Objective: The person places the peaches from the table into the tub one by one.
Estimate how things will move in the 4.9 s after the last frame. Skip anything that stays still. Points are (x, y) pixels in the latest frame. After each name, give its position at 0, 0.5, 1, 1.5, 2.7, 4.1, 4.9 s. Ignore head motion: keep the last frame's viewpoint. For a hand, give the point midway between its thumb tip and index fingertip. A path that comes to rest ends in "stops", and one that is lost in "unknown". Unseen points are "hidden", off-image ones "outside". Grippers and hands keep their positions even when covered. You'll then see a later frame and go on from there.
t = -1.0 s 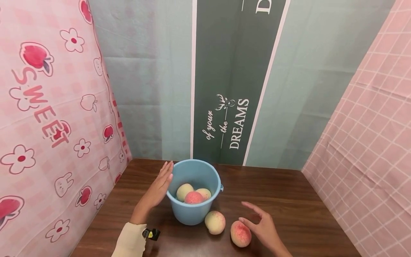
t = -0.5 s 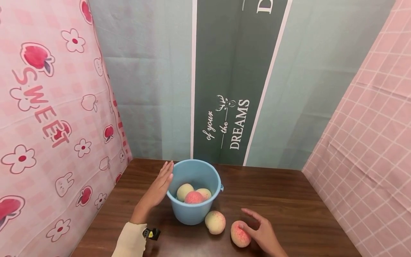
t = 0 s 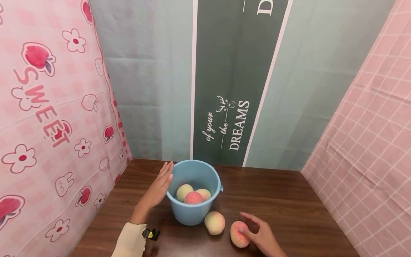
pink and yellow peach: (240, 234) (240, 234) (240, 235) (240, 235) (239, 222) (239, 201) (236, 193)
right hand: (245, 224) (244, 228) (243, 230) (242, 231) (243, 219) (244, 199) (242, 191)

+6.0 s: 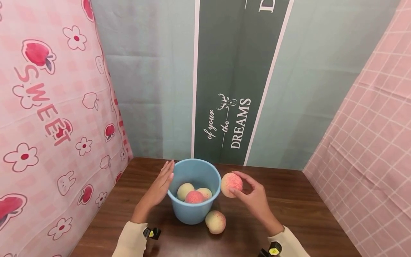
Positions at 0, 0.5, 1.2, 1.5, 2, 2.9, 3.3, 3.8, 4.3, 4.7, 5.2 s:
pink and yellow peach: (232, 185) (229, 183) (221, 178) (218, 177) (214, 176) (207, 175) (202, 181) (197, 179) stops
right hand: (237, 183) (234, 180) (226, 176) (222, 175) (218, 173) (210, 172) (211, 173) (214, 174) (219, 175) (223, 178) (226, 186)

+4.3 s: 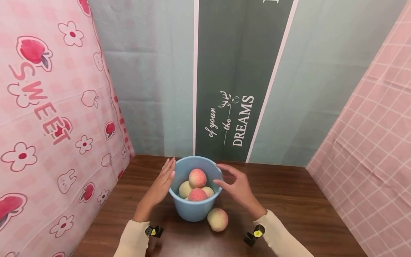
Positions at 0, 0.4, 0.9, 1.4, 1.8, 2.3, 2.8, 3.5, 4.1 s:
right hand: (220, 175) (224, 178) (227, 186) (229, 191) (230, 195) (228, 202) (225, 208) (224, 216) (223, 220)

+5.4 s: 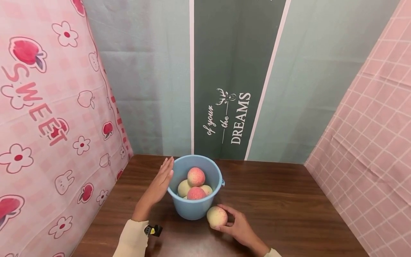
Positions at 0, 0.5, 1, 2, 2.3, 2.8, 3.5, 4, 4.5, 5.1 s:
pale yellow peach: (217, 217) (219, 216) (223, 209) (230, 200) (231, 199) (233, 195) (237, 188) (240, 182) (235, 179) (224, 177)
right hand: (222, 219) (223, 218) (228, 211) (235, 201) (237, 199) (238, 196) (243, 190) (246, 183) (242, 181) (231, 178)

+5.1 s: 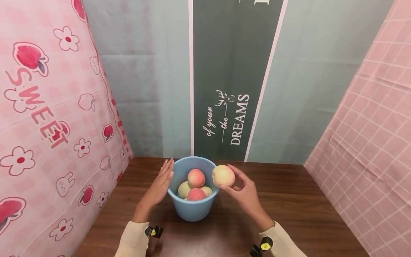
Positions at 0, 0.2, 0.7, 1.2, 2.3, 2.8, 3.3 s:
pale yellow peach: (223, 176) (220, 176) (216, 176) (214, 175) (211, 174) (211, 174) (207, 183)
right hand: (230, 177) (226, 178) (222, 178) (219, 176) (216, 175) stops

